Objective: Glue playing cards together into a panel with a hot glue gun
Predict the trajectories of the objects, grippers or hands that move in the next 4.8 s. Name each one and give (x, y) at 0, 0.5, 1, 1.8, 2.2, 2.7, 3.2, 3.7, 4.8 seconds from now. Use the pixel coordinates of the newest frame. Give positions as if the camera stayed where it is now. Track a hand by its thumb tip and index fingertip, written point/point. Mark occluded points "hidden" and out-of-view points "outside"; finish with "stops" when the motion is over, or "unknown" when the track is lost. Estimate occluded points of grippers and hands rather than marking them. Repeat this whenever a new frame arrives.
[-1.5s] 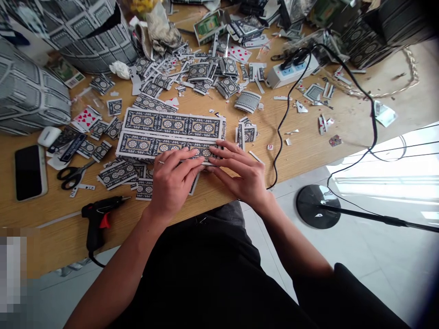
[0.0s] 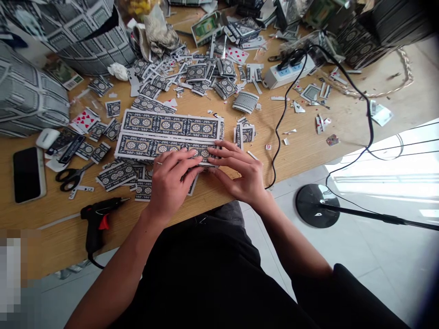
right hand: (211, 168)/(204, 162) (211, 168)/(205, 164) (212, 169)/(204, 163) (211, 168)/(205, 163) (211, 168)/(205, 163) (211, 168)/(204, 164) (211, 169)/(204, 163) (212, 168)/(205, 164) (229, 161)/(225, 152)

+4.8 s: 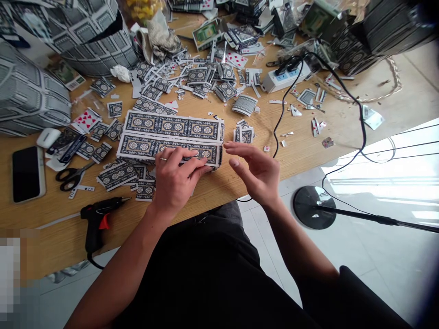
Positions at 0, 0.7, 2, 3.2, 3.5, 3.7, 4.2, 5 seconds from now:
right hand: (230, 161)/(226, 153) (232, 178)/(227, 151) (234, 245)/(213, 216) (231, 180)/(232, 159) (218, 198)/(210, 161) (223, 186)/(223, 169) (247, 181)/(223, 178) (217, 200)/(229, 194)

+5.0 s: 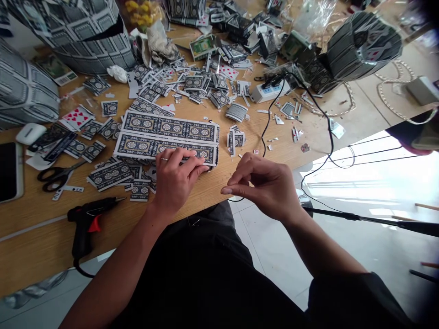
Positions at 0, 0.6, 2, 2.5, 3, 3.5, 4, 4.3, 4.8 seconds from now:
left hand: (206, 165)/(203, 162) (206, 166)/(204, 162) (206, 165)/(204, 162) (204, 165)/(203, 161) (205, 165)/(203, 162) (198, 163)/(201, 161) (198, 165)/(202, 160) (175, 172)/(178, 166) (177, 204)/(181, 217)
right hand: (220, 193)/(229, 188) (224, 185)/(225, 183) (226, 170)/(231, 169) (207, 186)/(206, 190) (216, 170)/(223, 160) (212, 167)/(205, 163) (212, 167)/(208, 164) (232, 152)/(233, 161) (191, 220)/(179, 215)

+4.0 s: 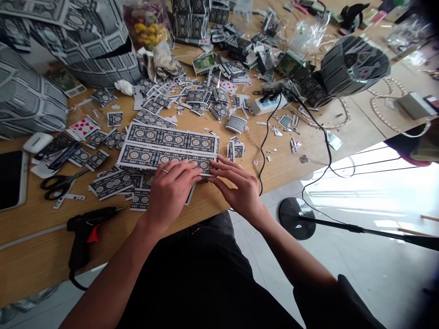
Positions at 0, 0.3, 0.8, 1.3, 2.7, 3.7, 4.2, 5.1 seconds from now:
black hot glue gun: (86, 228) (86, 228) (86, 228) (86, 228) (58, 246) (158, 217) (166, 215) (162, 219)
left hand: (198, 176)/(202, 171) (175, 183)/(178, 177) (177, 216)/(180, 229) (157, 230)/(167, 230) (95, 233)/(87, 243) (170, 218)/(162, 223) (177, 215)/(167, 221) (175, 219)/(165, 225)
right hand: (212, 178)/(208, 175) (232, 164)/(232, 172) (190, 232)/(178, 227) (216, 183)/(217, 183) (194, 203)/(193, 175) (189, 203)/(195, 165) (189, 199)/(199, 163) (189, 200)/(199, 163)

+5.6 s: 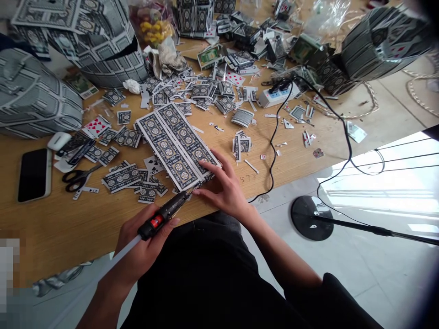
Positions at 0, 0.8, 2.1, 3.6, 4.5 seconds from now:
black hot glue gun: (162, 218) (154, 225) hidden (97, 215) (97, 215)
left hand: (174, 216)/(167, 221) (166, 224)/(155, 233) unknown
right hand: (194, 192)/(198, 163) (193, 194)/(198, 162) (193, 193)/(198, 163) (190, 191)/(185, 180) (192, 189)/(187, 181)

